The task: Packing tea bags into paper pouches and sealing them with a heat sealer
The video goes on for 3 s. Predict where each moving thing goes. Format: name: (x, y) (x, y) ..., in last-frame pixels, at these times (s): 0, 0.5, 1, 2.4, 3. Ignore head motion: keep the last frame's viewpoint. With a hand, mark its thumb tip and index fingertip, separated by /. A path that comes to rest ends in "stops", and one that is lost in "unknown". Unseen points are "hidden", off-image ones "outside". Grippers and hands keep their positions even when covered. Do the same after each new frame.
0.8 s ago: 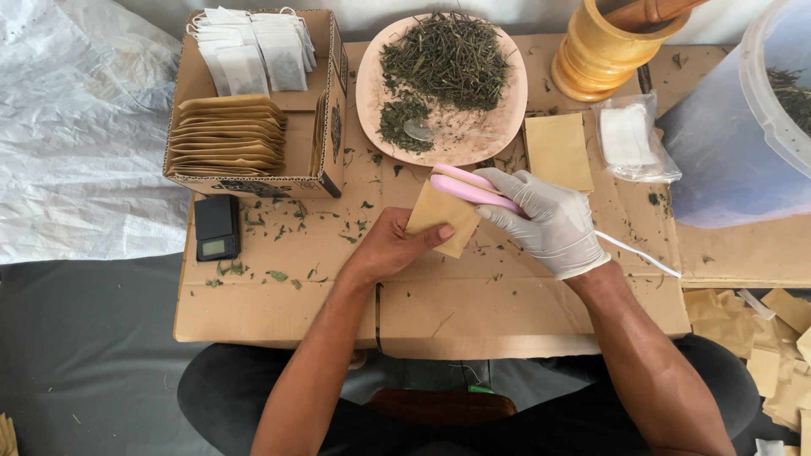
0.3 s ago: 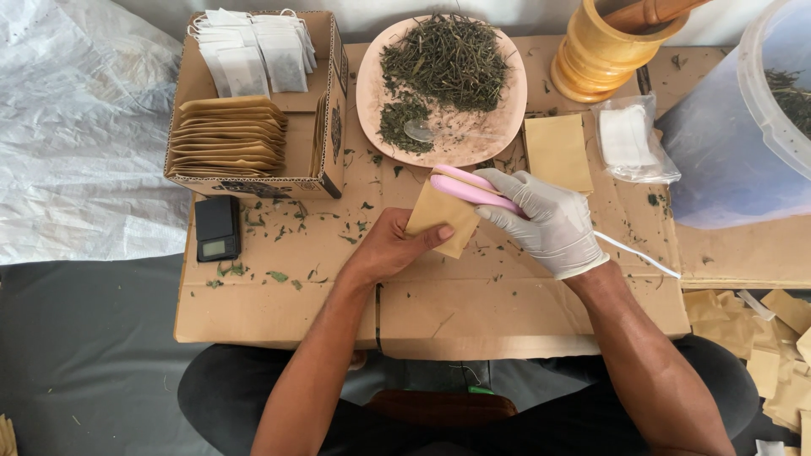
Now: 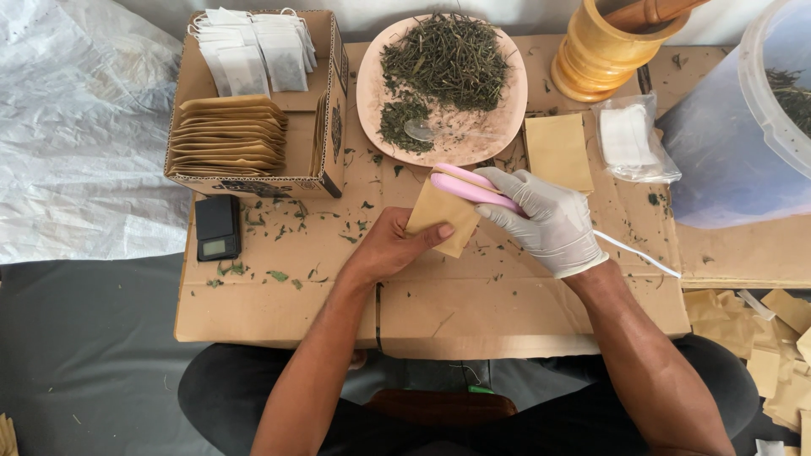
brown paper pouch: (445, 215) (444, 215) (444, 215) (395, 169) (259, 97)
pink heat sealer: (479, 189) (479, 189) (479, 188) (515, 190) (492, 212)
left hand: (453, 230)/(453, 239) (453, 230)/(452, 236) (454, 229)/(454, 234) (404, 191)/(392, 157) (245, 113)/(215, 64)
right hand: (482, 206)/(484, 174) (483, 206)/(485, 175) (483, 207)/(484, 175) (516, 212)/(520, 170) (496, 232)/(495, 195)

